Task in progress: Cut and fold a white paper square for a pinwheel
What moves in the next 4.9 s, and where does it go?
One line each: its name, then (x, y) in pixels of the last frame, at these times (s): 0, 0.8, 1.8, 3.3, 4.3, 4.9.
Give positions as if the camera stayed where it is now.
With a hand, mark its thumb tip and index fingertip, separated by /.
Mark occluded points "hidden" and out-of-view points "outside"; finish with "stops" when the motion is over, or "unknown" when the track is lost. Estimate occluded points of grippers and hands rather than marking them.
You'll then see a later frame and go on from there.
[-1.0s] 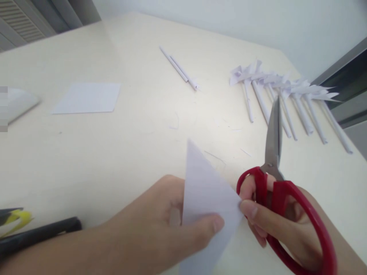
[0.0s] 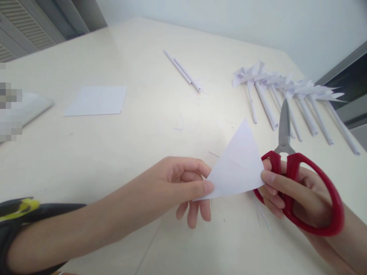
red-handled scissors: (285, 154) (263, 169) (243, 174) (242, 171) stops
white paper folded into a triangle: (236, 170) (222, 193) (225, 207) (220, 193) (217, 211) (219, 193)
left hand: (217, 184)/(217, 198) (213, 184)/(203, 204) (215, 183)/(199, 206) (215, 190)/(222, 185) (217, 170)/(242, 186) (219, 204)/(242, 205)
right hand: (255, 172)/(268, 187) (241, 185)/(249, 198) (256, 183)/(249, 174) (242, 199)/(243, 192) unknown

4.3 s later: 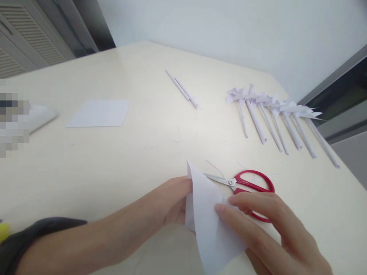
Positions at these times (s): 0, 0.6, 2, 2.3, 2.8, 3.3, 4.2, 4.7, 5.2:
white paper folded into a triangle: (211, 222) (213, 204) (241, 225) (241, 224) (243, 226) (244, 224) (244, 218) (247, 211) (247, 209)
left hand: (211, 182)/(233, 197) (213, 215)/(234, 216) (220, 235)/(227, 259) (218, 235)/(225, 258) (217, 244)/(221, 251) (215, 255)/(213, 255) (218, 238)/(210, 246) (214, 242)/(216, 245) (214, 243)/(217, 244)

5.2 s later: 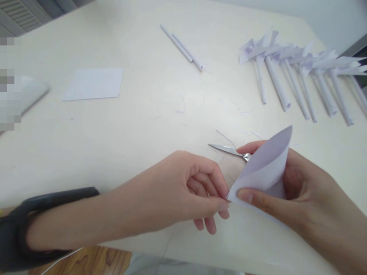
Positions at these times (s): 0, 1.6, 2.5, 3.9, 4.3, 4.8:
white paper folded into a triangle: (264, 177) hidden (267, 170) (270, 173) (255, 170) (260, 188)

